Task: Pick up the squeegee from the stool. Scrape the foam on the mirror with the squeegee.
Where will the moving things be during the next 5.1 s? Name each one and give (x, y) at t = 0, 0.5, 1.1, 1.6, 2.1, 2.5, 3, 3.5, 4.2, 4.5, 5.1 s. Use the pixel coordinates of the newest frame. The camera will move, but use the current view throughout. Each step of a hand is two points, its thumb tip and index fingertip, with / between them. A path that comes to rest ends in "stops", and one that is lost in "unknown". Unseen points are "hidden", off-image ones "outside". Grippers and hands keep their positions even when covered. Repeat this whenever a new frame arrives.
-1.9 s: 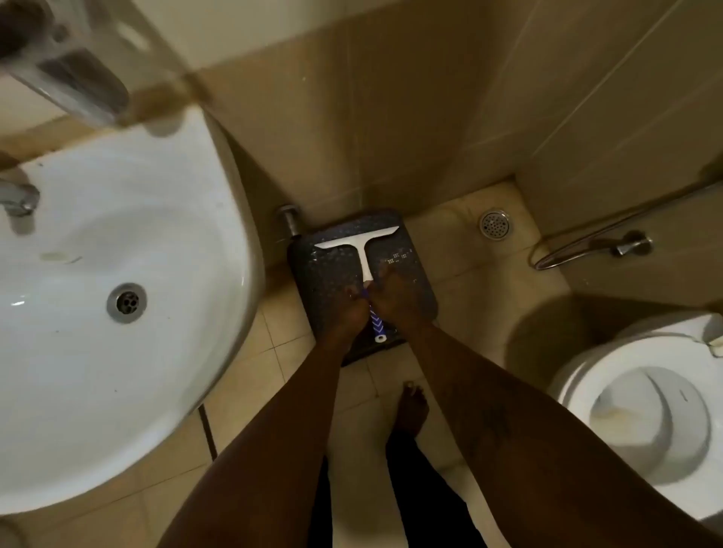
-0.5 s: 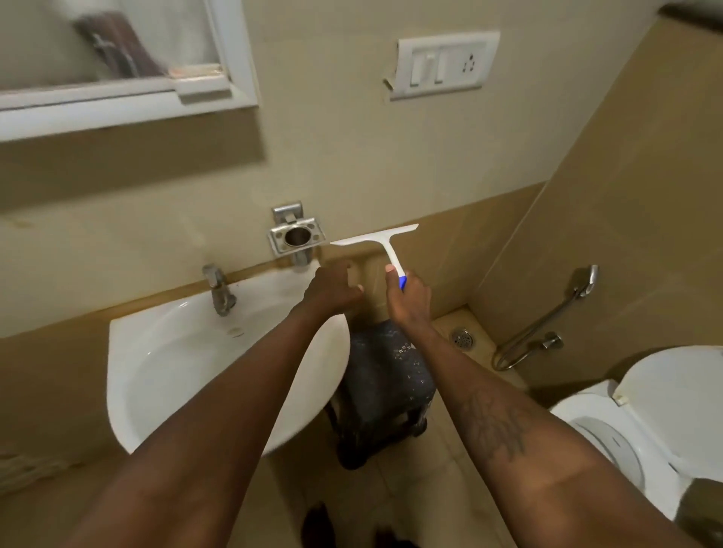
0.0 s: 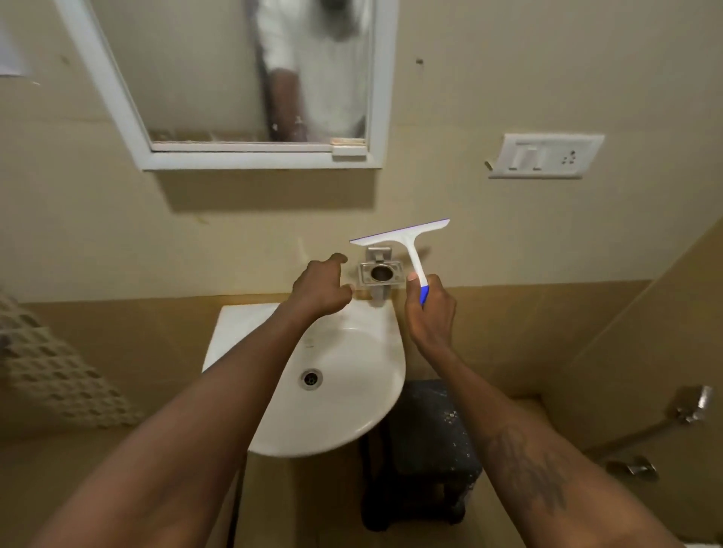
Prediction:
white and blue squeegee: (411, 249) (320, 236) (289, 148) outside outside outside outside outside outside outside outside
left hand: (348, 285)/(341, 257) (258, 272)/(252, 242) (172, 198)/(167, 176) (92, 36)/(78, 11) outside outside outside outside outside outside outside
right hand: (413, 276)/(415, 296) (324, 263)/(333, 289) (281, 195)/(289, 229) (281, 33)/(282, 50) outside outside outside outside outside outside outside

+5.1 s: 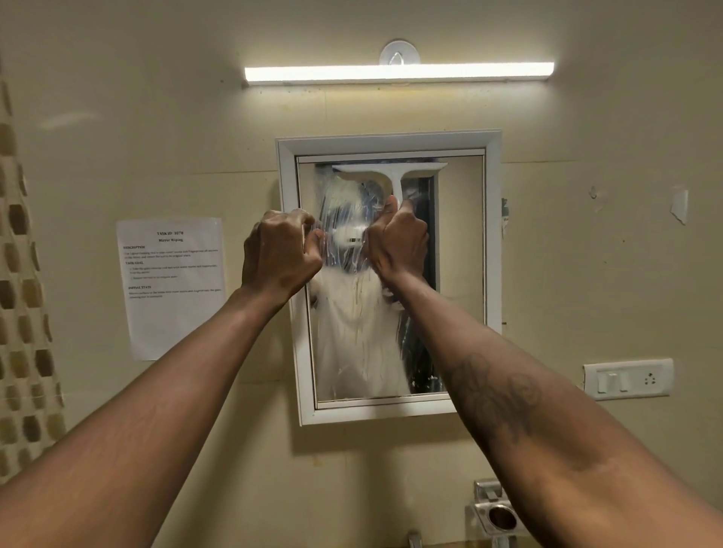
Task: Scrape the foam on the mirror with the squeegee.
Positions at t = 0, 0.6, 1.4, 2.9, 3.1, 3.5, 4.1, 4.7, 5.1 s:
white and blue squeegee: (395, 181) (394, 180) (384, 292) (358, 181) (358, 195) (360, 234) (373, 202) (357, 178) (360, 185)
left hand: (314, 231)/(311, 222) (315, 234)/(311, 228) (320, 290)/(319, 286) (295, 248)/(290, 237) (301, 255)/(298, 246) (295, 271)/(291, 261) (294, 264)/(289, 253) (282, 257)/(279, 247) (285, 263)/(282, 253)
right hand: (395, 197)/(397, 203) (390, 194)/(393, 204) (378, 317)/(390, 304) (356, 199)/(361, 212) (355, 214)/(360, 229) (352, 259)/(361, 272) (374, 215)/(371, 233) (359, 189)/(356, 207) (361, 199)/(358, 220)

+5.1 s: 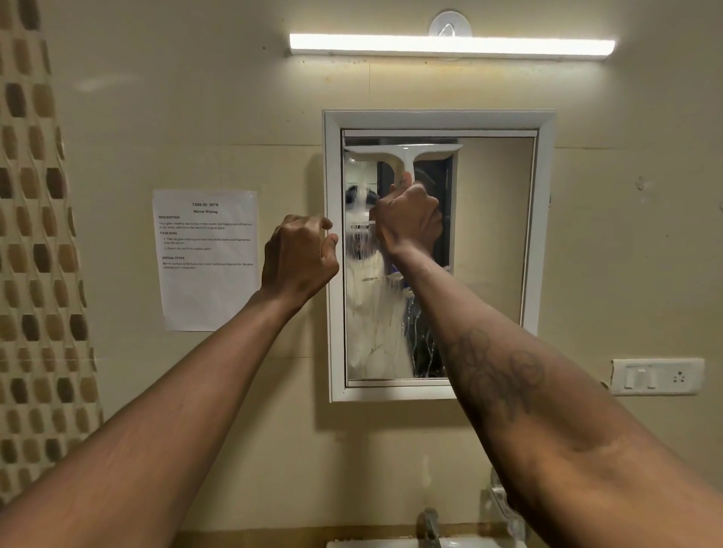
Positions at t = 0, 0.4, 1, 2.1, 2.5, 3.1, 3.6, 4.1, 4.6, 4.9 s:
white and blue squeegee: (408, 162) (404, 217) (419, 169) (421, 250) (417, 266) (405, 246) (403, 319) (417, 278) (405, 204) (404, 218)
left hand: (330, 238)/(326, 227) (323, 255)/(319, 248) (328, 239)/(325, 229) (337, 262)/(332, 248) (336, 273)/(333, 260) (325, 280)/(322, 270) (329, 309)/(326, 297) (322, 296)/(323, 289) (321, 272)/(322, 265) (320, 279)/(320, 272)
right hand: (410, 176)/(401, 198) (398, 237)/(396, 255) (421, 177)/(410, 200) (418, 266)/(416, 283) (412, 279)/(416, 287) (399, 261)/(401, 276) (402, 343)/(404, 357) (411, 294)/(410, 312) (402, 218)/(401, 237) (398, 232)/(399, 250)

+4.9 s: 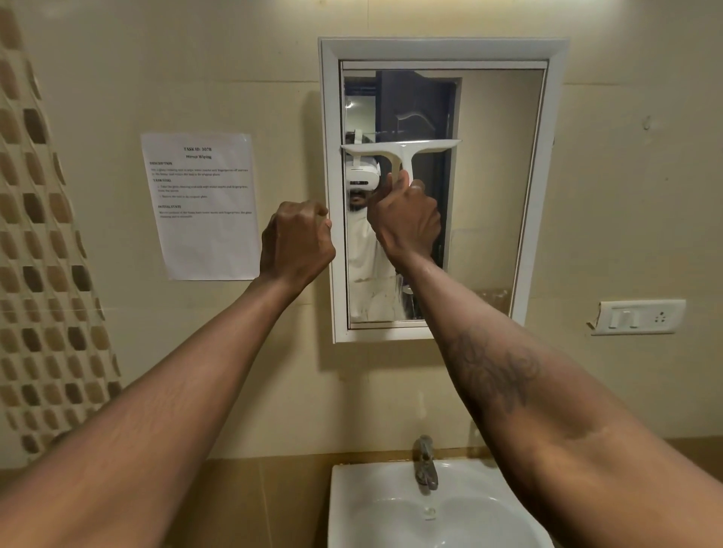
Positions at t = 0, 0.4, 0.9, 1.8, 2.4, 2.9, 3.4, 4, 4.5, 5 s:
white and blue squeegee: (406, 159) (405, 208) (404, 263) (402, 334) (455, 260) (465, 278) (466, 317) (475, 321) (471, 228) (473, 227)
left hand: (322, 222)/(322, 216) (325, 238)/(326, 232) (329, 267)/(329, 259) (349, 333)/(349, 321) (381, 300)/(378, 287) (404, 306)/(400, 294) (399, 327)/(395, 315) (413, 329)/(409, 315) (407, 280)/(404, 267) (400, 276)/(397, 266)
right hand: (400, 174)/(400, 193) (401, 224)/(403, 239) (401, 286)/(402, 299) (403, 349)/(399, 365) (460, 275)/(456, 293) (468, 298)/(464, 314) (467, 335)/(462, 352) (482, 329)/(473, 356) (478, 243)/(466, 264) (475, 242)/(467, 259)

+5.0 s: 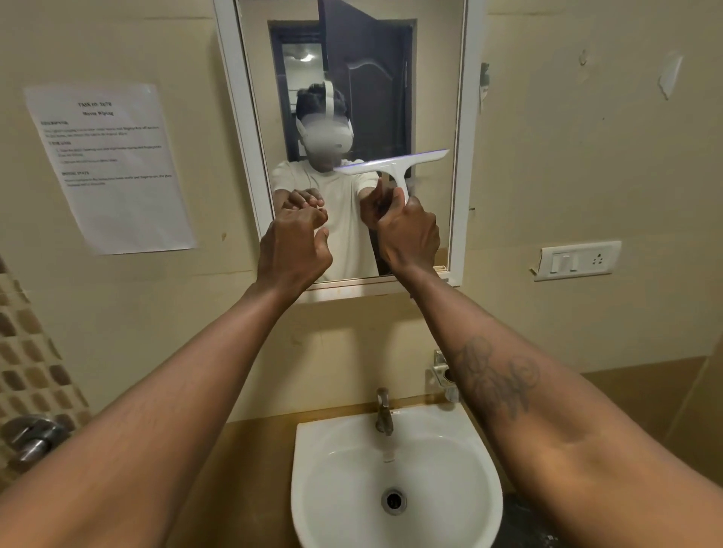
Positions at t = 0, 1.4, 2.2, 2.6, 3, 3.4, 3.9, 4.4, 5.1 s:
white and blue squeegee: (399, 176) (409, 277) (405, 276) (387, 252) (379, 143) (381, 34) (390, 5) (398, 8) (405, 84)
left hand: (323, 233)/(321, 223) (340, 282)/(337, 268) (349, 287)/(347, 272) (336, 265)/(337, 246) (305, 187)/(309, 172) (297, 95)/(291, 79) (295, 77)/(292, 60) (300, 84)/(298, 71) (304, 129)/(302, 117)
right hand: (400, 192)/(397, 211) (410, 292)/(405, 306) (406, 279)/(409, 288) (395, 259)/(390, 290) (385, 161)/(380, 184) (385, 55)/(378, 94) (394, 23)/(384, 62) (399, 19)/(389, 58) (396, 107)/(393, 134)

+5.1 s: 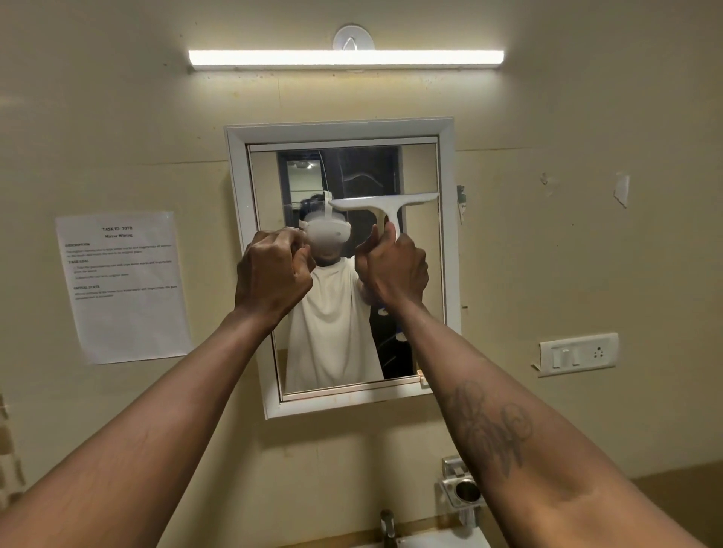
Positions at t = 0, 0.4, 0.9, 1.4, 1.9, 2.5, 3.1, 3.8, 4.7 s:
white and blue squeegee: (391, 211) (393, 211) (359, 159) (351, 211) (333, 177) (310, 172) (313, 208) (318, 195) (340, 262)
left hand: (302, 253)/(300, 242) (307, 251)/(304, 240) (290, 233)/(287, 222) (270, 246)/(270, 236) (247, 234)/(245, 221) (233, 238)/(231, 221) (224, 246)/(224, 228) (214, 253)/(213, 236) (227, 284)/(228, 268)
right hand: (385, 230)/(383, 251) (394, 219)/(386, 244) (359, 170)/(354, 195) (348, 231)/(346, 251) (333, 186)/(329, 213) (309, 180)/(306, 210) (311, 216)/(310, 245) (315, 207)/(319, 232) (331, 274)/(342, 295)

